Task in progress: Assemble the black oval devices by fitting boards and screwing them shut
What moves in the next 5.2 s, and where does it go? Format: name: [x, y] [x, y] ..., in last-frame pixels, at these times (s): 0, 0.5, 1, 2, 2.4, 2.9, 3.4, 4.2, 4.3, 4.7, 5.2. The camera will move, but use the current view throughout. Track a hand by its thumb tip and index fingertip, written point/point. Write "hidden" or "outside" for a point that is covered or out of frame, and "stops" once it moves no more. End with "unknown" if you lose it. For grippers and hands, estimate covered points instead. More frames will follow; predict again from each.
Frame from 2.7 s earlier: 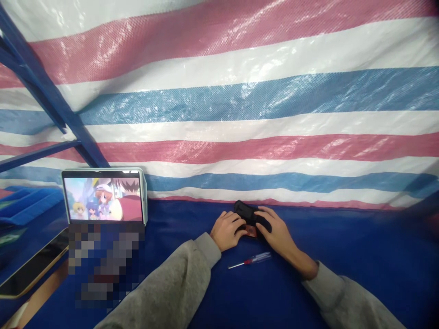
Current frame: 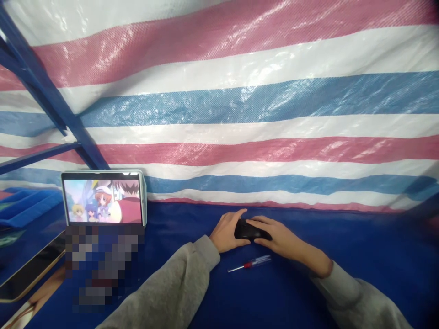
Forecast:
small screwdriver with clear and red handle: [252, 263] [252, 263] [252, 263] [252, 263] [253, 237] [253, 211] [256, 209] [257, 208] [256, 208] [268, 205] [269, 211]
left hand: [249, 245]/[247, 210] [250, 245]/[248, 211] [250, 242]/[247, 212] [248, 229]/[252, 217] [241, 218]/[248, 217] [246, 225]/[245, 225] [243, 220]/[243, 221] [240, 219]/[241, 222] [240, 219]/[241, 222] [253, 238]/[253, 220] [254, 240]/[252, 218]
right hand: [256, 239]/[247, 221] [256, 239]/[246, 222] [259, 239]/[248, 218] [276, 268]/[268, 255] [259, 230]/[262, 232] [261, 203]/[261, 204] [264, 202]/[267, 205] [265, 199]/[267, 207] [265, 199]/[265, 205] [273, 195]/[275, 201] [269, 201]/[273, 209]

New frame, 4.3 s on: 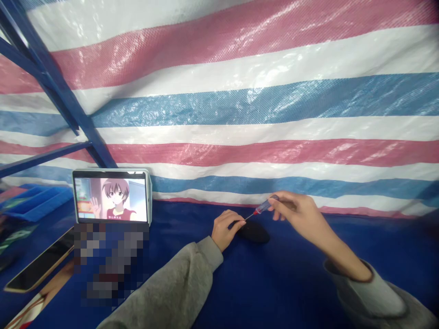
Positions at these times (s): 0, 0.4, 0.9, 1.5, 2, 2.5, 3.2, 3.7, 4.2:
black oval device: [254, 231] [257, 233] [257, 231] [257, 230] [257, 231] [258, 230] [260, 231] [264, 231] [265, 232]
small screwdriver with clear and red handle: [261, 209] [273, 207] [274, 213] [273, 218] [273, 217] [273, 218] [273, 218] [279, 218] [280, 219]
left hand: [244, 221]/[245, 223] [257, 240]/[258, 222] [258, 242]/[256, 220] [260, 244]/[257, 221] [260, 244]/[257, 221] [260, 244]/[257, 221] [259, 244]/[261, 224] [256, 240]/[265, 225] [258, 239]/[264, 228]
right hand: [270, 201]/[270, 207] [278, 196]/[280, 203] [274, 203]/[278, 211] [268, 205]/[272, 212] [269, 205]/[272, 209] [271, 205]/[269, 208] [272, 207]/[269, 208] [279, 207]/[275, 210] [277, 205]/[277, 210]

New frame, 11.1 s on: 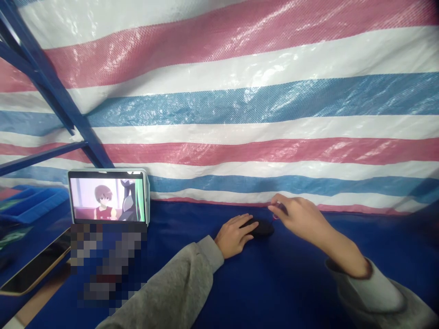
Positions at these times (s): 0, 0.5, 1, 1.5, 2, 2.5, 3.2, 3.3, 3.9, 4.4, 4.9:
black oval device: [261, 228] [252, 223] [254, 229] [254, 229] [254, 229] [253, 229] [253, 229] [253, 229] [253, 229] [254, 230] [253, 227]
small screwdriver with clear and red handle: [276, 215] [262, 249] [254, 260] stops
left hand: [252, 237]/[260, 224] [248, 227]/[251, 214] [244, 222]/[250, 218] [246, 226]/[249, 222] [246, 226]/[246, 227] [245, 226]/[247, 228] [243, 227]/[246, 230] [243, 227]/[246, 229] [243, 227]/[245, 229] [247, 230]/[251, 223] [250, 230]/[249, 220]
right hand: [274, 206]/[273, 207] [273, 244]/[264, 247] [258, 232]/[255, 220] [259, 232]/[256, 222] [259, 232]/[256, 222] [259, 232]/[256, 222] [258, 232]/[256, 222] [258, 232]/[256, 222] [259, 233]/[256, 222] [258, 232]/[256, 222] [261, 236]/[255, 218]

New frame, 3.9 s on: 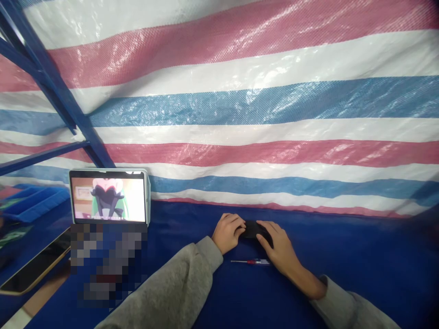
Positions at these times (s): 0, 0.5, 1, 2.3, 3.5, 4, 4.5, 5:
small screwdriver with clear and red handle: [254, 262] [254, 262] [254, 262] [272, 203] [270, 218] stops
left hand: [243, 228]/[246, 230] [248, 232]/[252, 225] [251, 231]/[249, 221] [253, 238]/[256, 224] stops
right hand: [259, 234]/[257, 223] [259, 234]/[257, 223] [262, 237]/[256, 219] [274, 198]/[277, 203] [268, 205]/[272, 211] [271, 209]/[264, 215] [275, 210]/[263, 207] [274, 210]/[261, 203]

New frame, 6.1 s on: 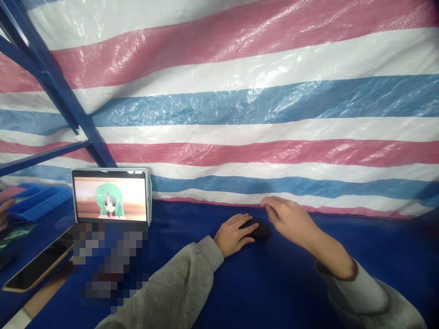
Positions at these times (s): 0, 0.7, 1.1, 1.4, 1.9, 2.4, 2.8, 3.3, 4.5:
right hand: [272, 208]/[262, 209] [270, 206]/[262, 206] [274, 210]/[262, 204] stops

